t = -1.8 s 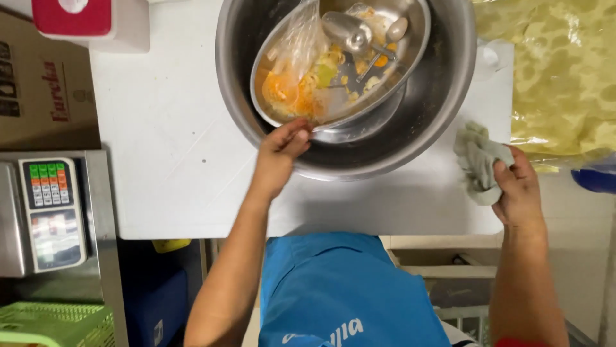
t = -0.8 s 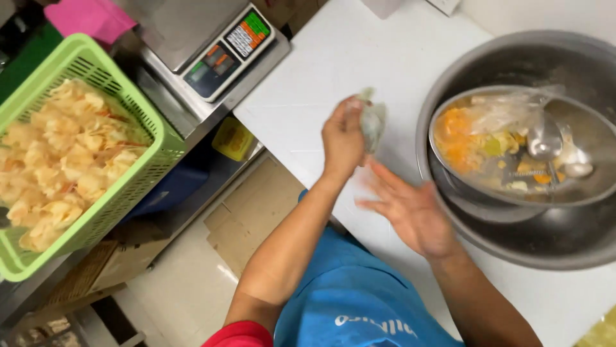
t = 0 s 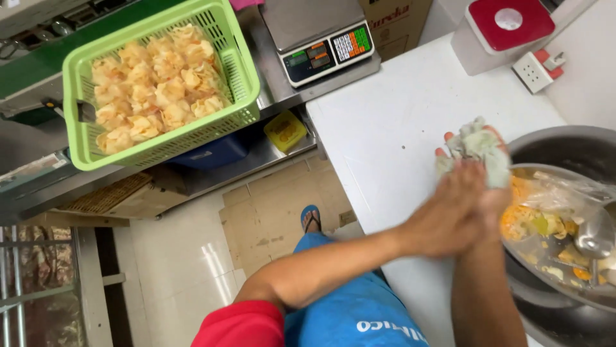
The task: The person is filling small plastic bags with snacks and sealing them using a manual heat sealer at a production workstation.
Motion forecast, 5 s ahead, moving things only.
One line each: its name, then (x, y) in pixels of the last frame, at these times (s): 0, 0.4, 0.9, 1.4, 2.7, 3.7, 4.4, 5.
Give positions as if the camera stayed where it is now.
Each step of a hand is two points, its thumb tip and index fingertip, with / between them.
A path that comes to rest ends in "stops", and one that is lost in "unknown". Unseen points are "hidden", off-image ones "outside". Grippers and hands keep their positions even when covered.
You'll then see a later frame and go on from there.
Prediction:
pale green wiping cloth: (478, 152) (384, 187) (305, 64) (294, 19) outside (396, 123) outside outside
left hand: (483, 225)/(485, 170) (396, 152)/(409, 127) (311, 77)/(330, 90) (286, 22)/(290, 40) (271, 29)/(269, 19) (279, 8)/outside outside outside
right hand: (459, 155)/(464, 124) (397, 135)/(387, 119) (279, 79)/(306, 43) (280, 19)/(304, 2) outside (398, 102)/(405, 99) outside outside

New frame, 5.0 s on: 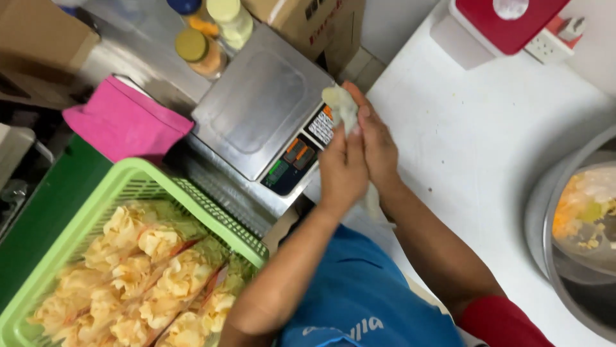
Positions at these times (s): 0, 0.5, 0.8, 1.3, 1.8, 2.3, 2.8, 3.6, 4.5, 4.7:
pale green wiping cloth: (344, 114) (424, 144) (424, 153) (456, 143) (431, 136) (432, 151) (481, 194) (361, 211) hidden hidden
left hand: (356, 129)/(361, 116) (383, 133)/(385, 122) (368, 150)/(377, 132) (385, 155)/(391, 130) (379, 121)/(381, 100) (382, 126)/(389, 106) (419, 196)/(405, 180) (325, 140)/(348, 123) outside outside
right hand: (365, 108)/(367, 89) (374, 138)/(370, 136) (380, 159)/(377, 147) (415, 115)/(417, 108) (394, 125)/(398, 101) (399, 156)/(359, 137) (403, 197)/(374, 127) (365, 154)/(357, 140) unknown

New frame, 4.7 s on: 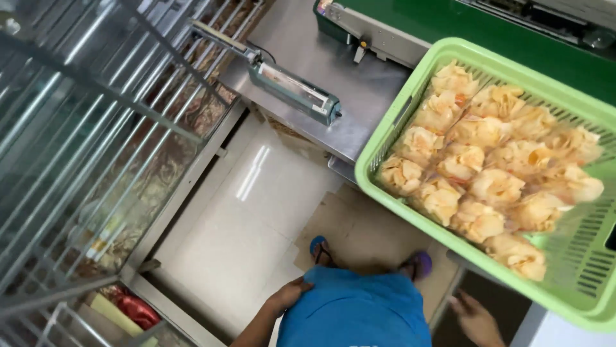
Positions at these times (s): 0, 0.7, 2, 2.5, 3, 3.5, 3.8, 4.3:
bag of chips with orange label: (453, 83) (453, 83) (453, 83) (477, 85) (496, 37) outside outside outside
left hand: (317, 277)/(313, 274) (268, 237)/(269, 239) (295, 81)/(305, 64) (335, 94)/(344, 81) (382, 81)/(396, 65) (424, 58)/(438, 13) (417, 43)/(438, 2) (418, 35)/outside
right hand: (453, 298)/(460, 290) (335, 231)/(336, 233) (417, 191)/(440, 190) (478, 131)/(497, 131) (514, 98)/(509, 101) (429, 7)/outside (414, 47)/(461, 30) (415, 44)/(471, 22)

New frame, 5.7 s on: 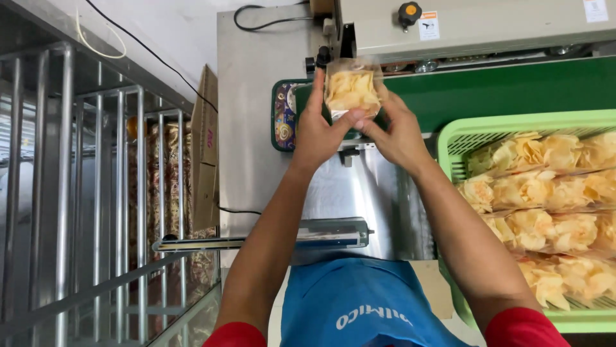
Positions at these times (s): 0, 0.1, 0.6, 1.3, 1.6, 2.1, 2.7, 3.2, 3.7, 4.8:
bag of chips with orange label: (352, 91) (352, 92) (348, 92) (343, 75) (350, 77) (346, 69) (345, 89) (348, 77) (350, 93) (359, 101)
left hand: (363, 115)/(322, 73) (360, 117)/(323, 77) (351, 101)/(325, 72) (347, 96)/(316, 68) (351, 93)/(323, 65) (348, 91)/(338, 80) (348, 104)/(339, 100) (348, 86)/(338, 85) (356, 112)/(348, 110) (357, 98)/(350, 93)
right hand: (353, 128)/(368, 90) (355, 124)/(374, 86) (364, 109)/(380, 75) (363, 98)/(376, 71) (367, 94)/(380, 67) (363, 93)/(364, 79) (360, 103)/(364, 99) (361, 90)/(367, 85) (364, 114)/(366, 108) (376, 98)/(377, 77)

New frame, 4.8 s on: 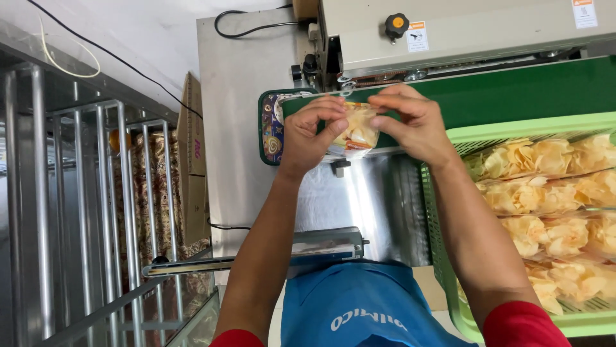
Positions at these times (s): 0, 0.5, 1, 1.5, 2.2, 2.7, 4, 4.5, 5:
bag of chips with orange label: (354, 127) (350, 132) (357, 132) (355, 131) (359, 114) (348, 116) (352, 114) (349, 117) (349, 123)
left hand: (352, 121)/(344, 115) (341, 107)/(338, 104) (358, 123)/(348, 113) (346, 111)/(346, 105) (353, 108)/(349, 89) (339, 110)/(330, 93) (336, 103)/(337, 105) (334, 109)/(337, 108) (336, 119)/(335, 116)
right hand: (371, 119)/(372, 98) (361, 112)/(363, 90) (364, 119)/(379, 85) (372, 109)/(371, 99) (369, 107)/(369, 84) (360, 109)/(360, 84) (360, 101)/(360, 99) (360, 107)/(361, 102) (366, 115)/(359, 109)

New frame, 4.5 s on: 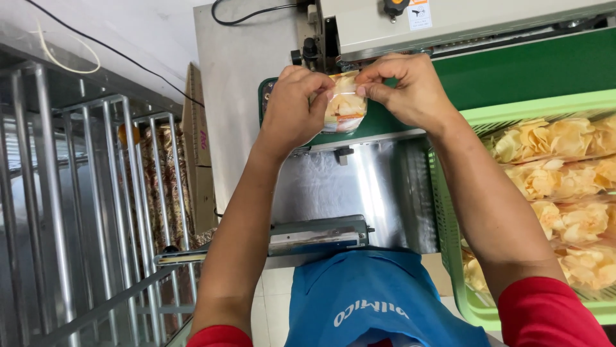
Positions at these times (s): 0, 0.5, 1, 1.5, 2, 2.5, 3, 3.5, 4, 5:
bag of chips with orange label: (345, 101) (344, 108) (338, 201) (296, 207) (286, 207) (284, 212) (284, 213) (284, 210) (275, 220) (282, 205)
manual heat sealer with lever arm: (310, 236) (310, 236) (310, 236) (310, 236) (310, 236) (310, 236) (310, 236) (310, 236) (310, 236) (298, 247)
left hand: (328, 94)/(331, 92) (331, 103)/(330, 101) (314, 184)/(323, 183) (291, 222)/(290, 224) (283, 233)/(286, 233) (282, 254)/(283, 251) (289, 268)/(286, 253) (298, 271)/(295, 251) stops
right hand: (356, 89)/(357, 84) (362, 98)/(355, 92) (355, 186)/(350, 187) (315, 224)/(313, 228) (303, 236)/(300, 237) (302, 249)/(300, 248) (303, 249)/(300, 247) (307, 253)/(305, 251) (273, 224)/(266, 200) (308, 269)/(307, 248)

